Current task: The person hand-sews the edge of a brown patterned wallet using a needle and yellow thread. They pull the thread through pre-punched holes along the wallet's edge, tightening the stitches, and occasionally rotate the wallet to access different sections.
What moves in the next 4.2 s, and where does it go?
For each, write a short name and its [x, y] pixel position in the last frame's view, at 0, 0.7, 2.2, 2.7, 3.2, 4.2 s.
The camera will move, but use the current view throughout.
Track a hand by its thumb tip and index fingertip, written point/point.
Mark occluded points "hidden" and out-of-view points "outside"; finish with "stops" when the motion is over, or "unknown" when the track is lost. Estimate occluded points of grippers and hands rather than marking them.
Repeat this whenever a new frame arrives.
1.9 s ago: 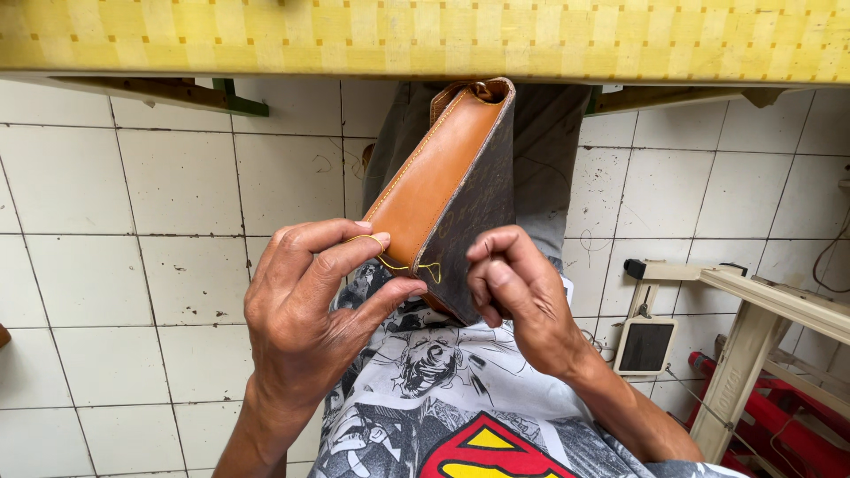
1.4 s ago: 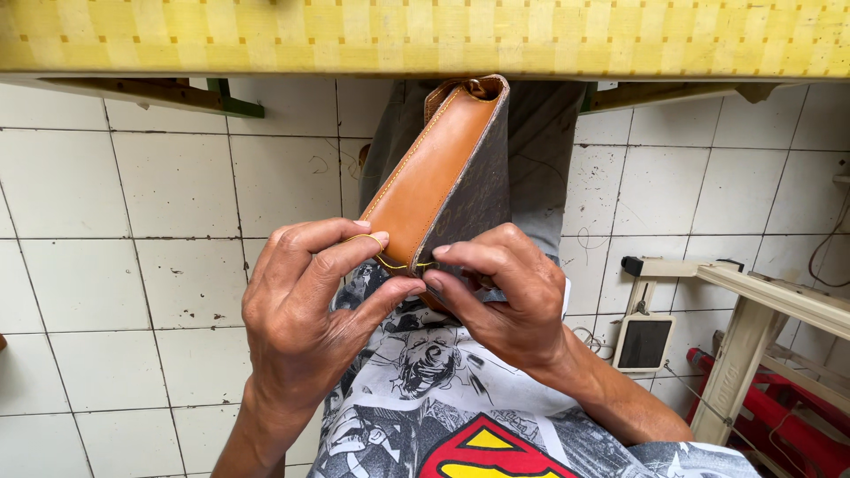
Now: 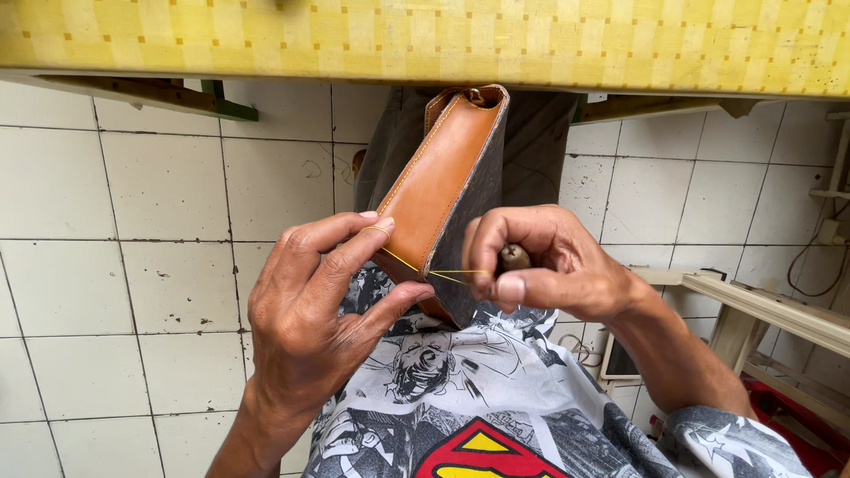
brown patterned wallet: [445, 202] [449, 198] [438, 209] [434, 209] [439, 187] [418, 239]
wooden-handled needle awl: [513, 258] [468, 281] [656, 242] [514, 245] [445, 269] hidden
yellow thread: [432, 271] [438, 269] [386, 247] [365, 247] [351, 247] [318, 225]
left hand: [432, 279]/[383, 224] [445, 286]/[414, 234] [367, 260]/[326, 227] [282, 266]/[304, 275] [274, 253]/[298, 271] [315, 220]/[290, 237]
right hand: [496, 289]/[485, 284] [453, 276]/[466, 258] [622, 249]/[626, 228] [473, 262]/[490, 226] [406, 264]/[421, 264] [365, 207]/[389, 205]

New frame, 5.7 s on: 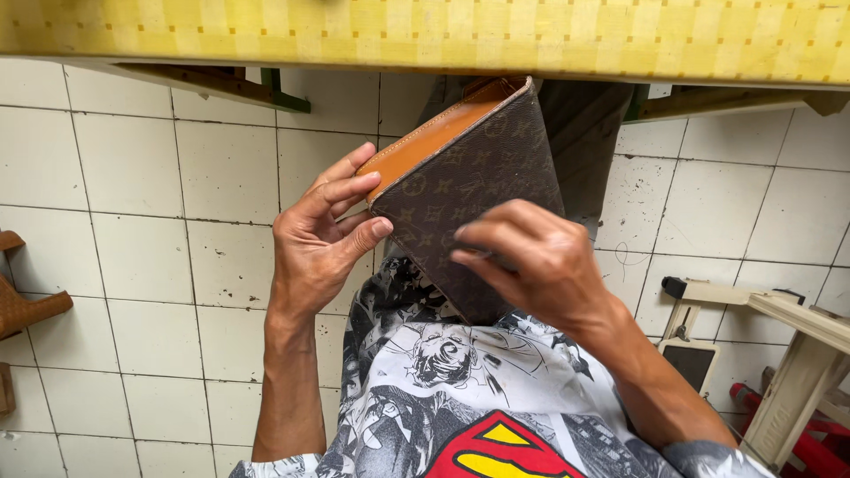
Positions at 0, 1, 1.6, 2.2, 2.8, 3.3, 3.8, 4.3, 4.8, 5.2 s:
brown patterned wallet: [471, 193] [470, 180] [466, 179] [465, 177] [457, 191] [446, 215] [434, 216] [424, 211] [420, 204] [416, 204]
wooden-handled needle awl: [471, 248] [391, 214] [392, 211] [394, 211] [418, 230] [479, 255] [500, 259] [494, 252] [471, 246] [482, 249]
left hand: [389, 230]/[376, 183] [386, 227]/[372, 184] [386, 227]/[374, 185] [386, 228]/[374, 185] [391, 238]/[395, 202] [427, 265]/[425, 230] [429, 267]/[426, 234] [421, 267]/[420, 233] [414, 261]/[415, 232] [414, 263]/[416, 231]
right hand: [454, 255]/[464, 237] [414, 241]/[405, 213] [420, 238]/[406, 213] [421, 233]/[405, 213] [444, 251]/[427, 230] [488, 273]/[478, 256] [485, 264]/[476, 253] [477, 257]/[474, 246] [481, 254]/[481, 248] [470, 256]/[471, 247]

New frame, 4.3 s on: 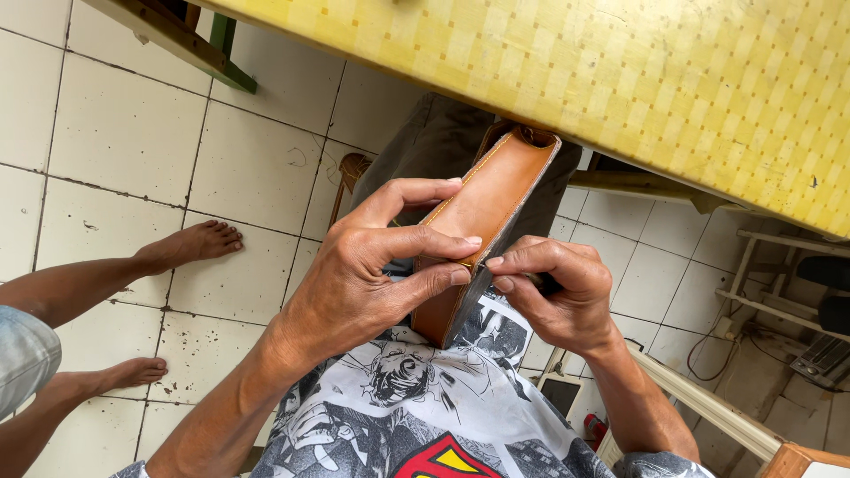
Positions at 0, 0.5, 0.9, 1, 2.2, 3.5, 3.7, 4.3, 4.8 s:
brown patterned wallet: [481, 226] [479, 219] [477, 218] [476, 218] [481, 227] [493, 224] [495, 221] stops
wooden-handled needle awl: [515, 275] [486, 266] [502, 270] [513, 272] [518, 280] [526, 280] [530, 274] [559, 248] [550, 271]
yellow thread: [467, 264] [467, 264] [467, 264] [467, 264] [450, 258] [459, 262] [465, 252] [485, 240] [446, 247]
left hand: [469, 279]/[478, 246] [462, 271]/[473, 244] [461, 274]/[473, 243] [462, 275]/[472, 244] [438, 257]/[446, 236] [455, 249]/[464, 255] [462, 258]/[459, 252] [447, 210]/[442, 205] [404, 205]/[408, 201]
right hand: [497, 277]/[496, 267] [496, 275]/[494, 270] [492, 275]/[490, 267] [490, 274]/[490, 264] [492, 277]/[506, 251] [482, 263]/[511, 202] [501, 253]/[517, 197] [573, 236]/[555, 226] [522, 256]/[520, 258]

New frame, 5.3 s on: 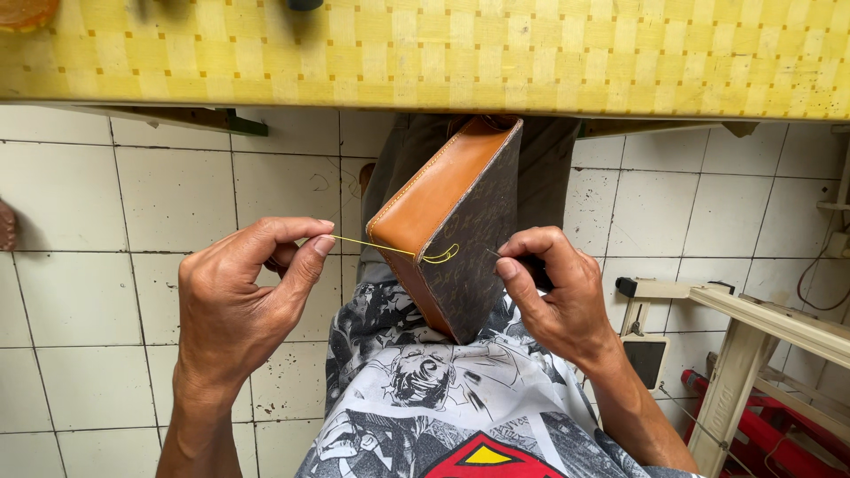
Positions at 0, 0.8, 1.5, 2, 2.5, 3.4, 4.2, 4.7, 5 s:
wooden-handled needle awl: [527, 268] [550, 289] [516, 290] [506, 283] [524, 294] [519, 259] [470, 251] [486, 219] [489, 222]
yellow thread: [405, 251] [449, 269] [442, 270] [444, 268] [430, 262] [431, 259] [395, 246] [358, 203] [354, 208]
left hand: [325, 236]/[324, 237] [372, 250]/[380, 272] [399, 279]/[404, 294] [387, 272]/[395, 290] [342, 251]/[350, 271] [428, 264]/[411, 234] [364, 230]/[335, 223] [319, 169]/[304, 194] [307, 172]/[294, 188]
right hand: [505, 263]/[509, 254] [525, 316]/[531, 317] [456, 287]/[474, 282] [484, 263]/[489, 269] [491, 310]/[501, 318] [471, 278]/[484, 241] [464, 265]/[465, 248] [429, 213]/[449, 217] [434, 218]/[451, 222]

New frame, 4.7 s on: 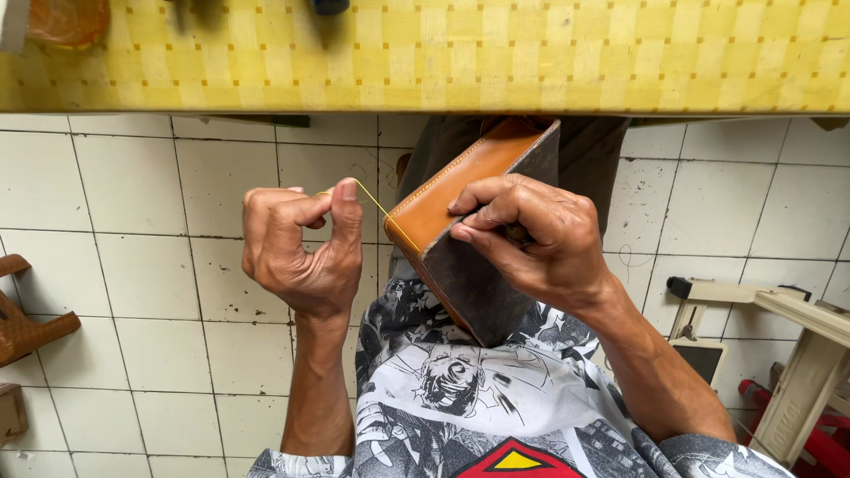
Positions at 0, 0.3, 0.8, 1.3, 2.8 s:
brown patterned wallet: [471, 236] [474, 236] [493, 231] [490, 223] [475, 209]
wooden-handled needle awl: [515, 235] [519, 238] [527, 283] [505, 245] [422, 219]
left hand: [345, 181]/[331, 206] [334, 185]/[321, 201] [450, 270]/[430, 233] [421, 245]/[409, 215] [405, 224]/[400, 191]
right hand: [455, 227]/[476, 232] [460, 233]/[478, 237] [480, 275]/[503, 272] [502, 252]/[484, 216] [444, 239]/[431, 219]

